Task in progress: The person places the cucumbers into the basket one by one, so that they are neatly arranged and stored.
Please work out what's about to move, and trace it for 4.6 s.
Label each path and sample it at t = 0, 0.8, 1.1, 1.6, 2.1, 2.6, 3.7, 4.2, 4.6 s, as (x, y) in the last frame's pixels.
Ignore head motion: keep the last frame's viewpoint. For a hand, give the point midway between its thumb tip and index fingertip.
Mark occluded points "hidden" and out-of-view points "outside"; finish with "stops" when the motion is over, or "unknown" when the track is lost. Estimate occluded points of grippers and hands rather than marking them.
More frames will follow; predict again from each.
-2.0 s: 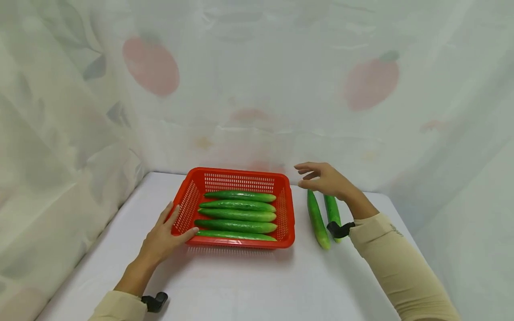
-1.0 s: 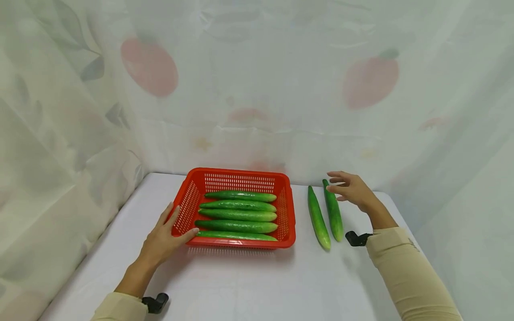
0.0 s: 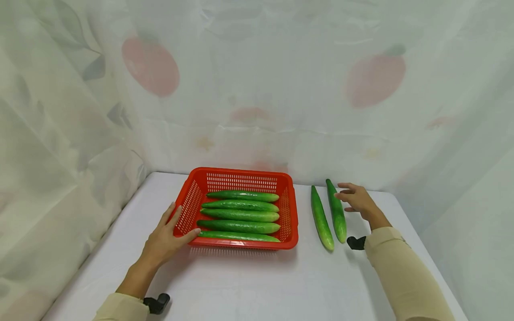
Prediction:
green cucumber: (337, 210) (337, 210) (337, 210) (337, 210) (340, 209) (343, 205) (327, 184) (312, 178) (294, 175)
right hand: (332, 190) (330, 197) (330, 200) (330, 201) (334, 201) (336, 195) (321, 179) (305, 175) (288, 173)

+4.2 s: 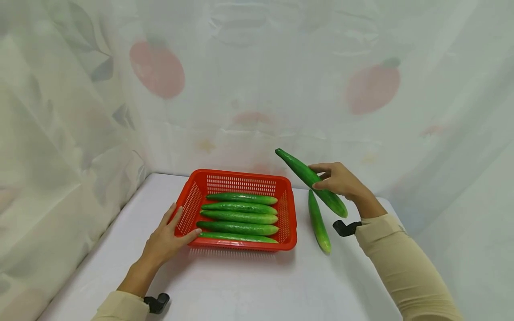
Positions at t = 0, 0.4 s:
green cucumber: (312, 181) (295, 178)
right hand: (305, 178) (288, 176)

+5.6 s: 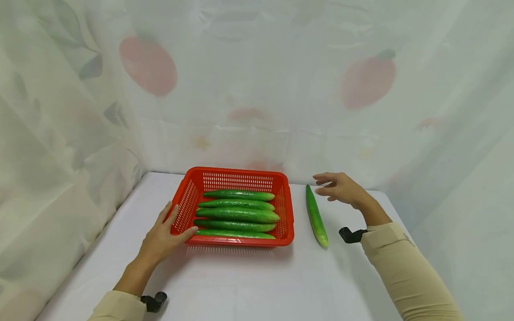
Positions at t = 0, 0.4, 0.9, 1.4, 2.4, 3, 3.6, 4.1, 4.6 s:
green cucumber: (315, 217) (315, 217) (315, 217) (315, 217) (318, 216) (321, 203) (311, 188) (297, 178) (276, 168)
right hand: (310, 185) (312, 189) (313, 196) (308, 206) (312, 209) (315, 198) (306, 186) (291, 176) (271, 167)

